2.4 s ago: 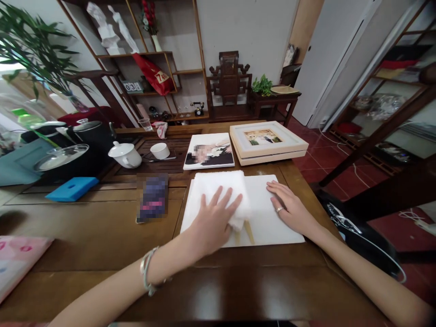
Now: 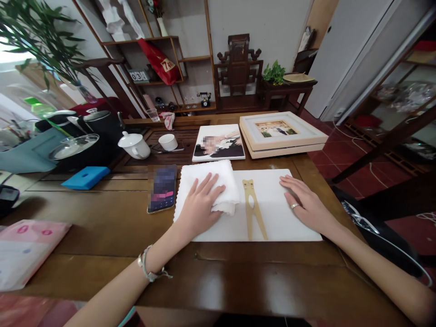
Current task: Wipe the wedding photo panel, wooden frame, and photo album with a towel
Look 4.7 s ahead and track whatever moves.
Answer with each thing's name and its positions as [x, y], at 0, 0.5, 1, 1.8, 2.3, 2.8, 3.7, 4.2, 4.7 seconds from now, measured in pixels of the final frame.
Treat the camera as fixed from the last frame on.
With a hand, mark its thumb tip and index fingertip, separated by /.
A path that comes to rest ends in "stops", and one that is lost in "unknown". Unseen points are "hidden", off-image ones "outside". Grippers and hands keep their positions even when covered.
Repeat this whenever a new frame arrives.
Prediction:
white towel: [206, 192] [213, 198] [217, 217] [219, 201] [230, 186] [246, 186] [261, 195] [269, 217] [261, 232]
left hand: [215, 209]/[224, 189] [221, 220]/[235, 187] [222, 249]/[242, 205] [225, 226]/[241, 193] [248, 195]/[248, 176] [267, 194]/[265, 176] [283, 221]/[278, 188] [296, 245]/[286, 203] [287, 267]/[296, 226]

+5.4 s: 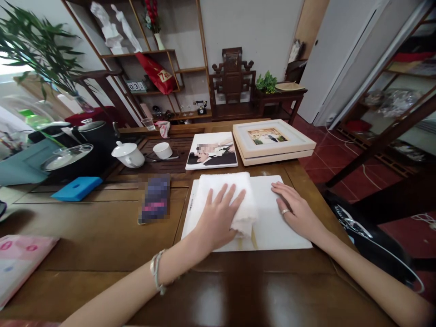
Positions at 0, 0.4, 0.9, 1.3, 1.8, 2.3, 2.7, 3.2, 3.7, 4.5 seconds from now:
white towel: [223, 204] [217, 223] [213, 223] [207, 228] [208, 228] [214, 210] [213, 221] [213, 221] [214, 197] [211, 211]
left hand: [232, 230]/[244, 193] [236, 257]/[240, 214] [215, 240]/[241, 218] [195, 256]/[234, 239] [185, 268]/[231, 238] [218, 237]/[238, 212] [220, 256]/[239, 223] [210, 253]/[237, 223] [228, 217]/[236, 188] [227, 222]/[242, 222]

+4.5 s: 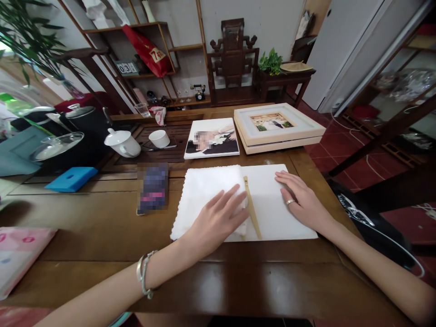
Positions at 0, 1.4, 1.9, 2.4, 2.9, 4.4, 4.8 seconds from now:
white towel: [211, 202] [207, 217] [210, 189] [210, 193] [221, 235] [271, 244] [256, 194]
left hand: [228, 213]/[244, 213] [214, 238]/[232, 196] [221, 208]/[231, 176] [217, 214]/[231, 181] [233, 257]/[245, 206] [308, 283]/[288, 216] [281, 218]/[271, 179]

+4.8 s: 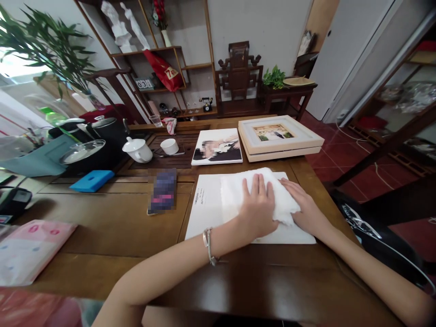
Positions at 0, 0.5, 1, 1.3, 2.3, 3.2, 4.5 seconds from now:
white towel: [258, 199] [242, 226] [220, 227] [216, 219] [227, 197] [248, 221] [255, 182]
left hand: [280, 223]/[271, 185] [260, 258]/[261, 210] [224, 260]/[240, 208] [223, 249]/[235, 203] [240, 214]/[245, 184] [282, 251]/[269, 202] [265, 188]/[276, 172]

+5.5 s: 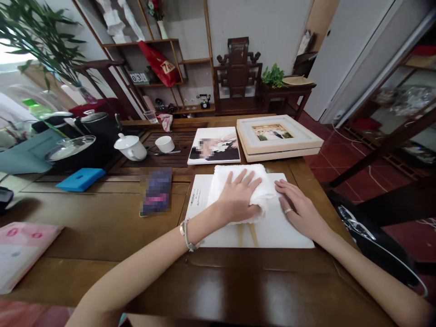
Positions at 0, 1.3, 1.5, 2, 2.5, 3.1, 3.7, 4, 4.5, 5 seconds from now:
white towel: [239, 192] [211, 201] [212, 235] [218, 189] [234, 214] [261, 242] [264, 234] [257, 221] [254, 233] [236, 191]
left hand: [253, 204]/[260, 179] [220, 229]/[235, 192] [218, 266]/[238, 214] [232, 206]/[238, 177] [249, 237]/[256, 196] [291, 287]/[285, 223] [299, 274]/[286, 213] [286, 253]/[275, 202] [283, 274]/[279, 214] [249, 204]/[257, 178]

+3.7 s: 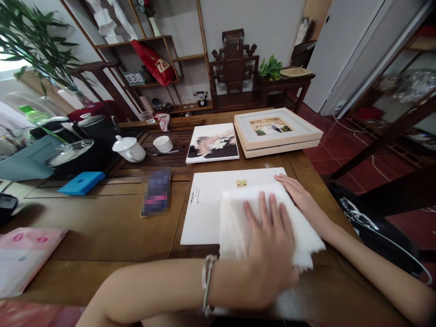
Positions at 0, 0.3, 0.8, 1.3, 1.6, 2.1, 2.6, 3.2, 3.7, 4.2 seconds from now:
white towel: [264, 229] [257, 217] [254, 228] [235, 188] [234, 220] [210, 190] [209, 226] [208, 193] [208, 201] [254, 203]
left hand: [300, 267]/[286, 208] [287, 247]/[274, 197] [284, 268]/[279, 209] [249, 200]/[256, 174] [242, 254]/[261, 205] [215, 209]/[232, 179] [213, 257]/[238, 208] [220, 211]/[230, 179] [224, 223]/[229, 187] [278, 235]/[280, 193]

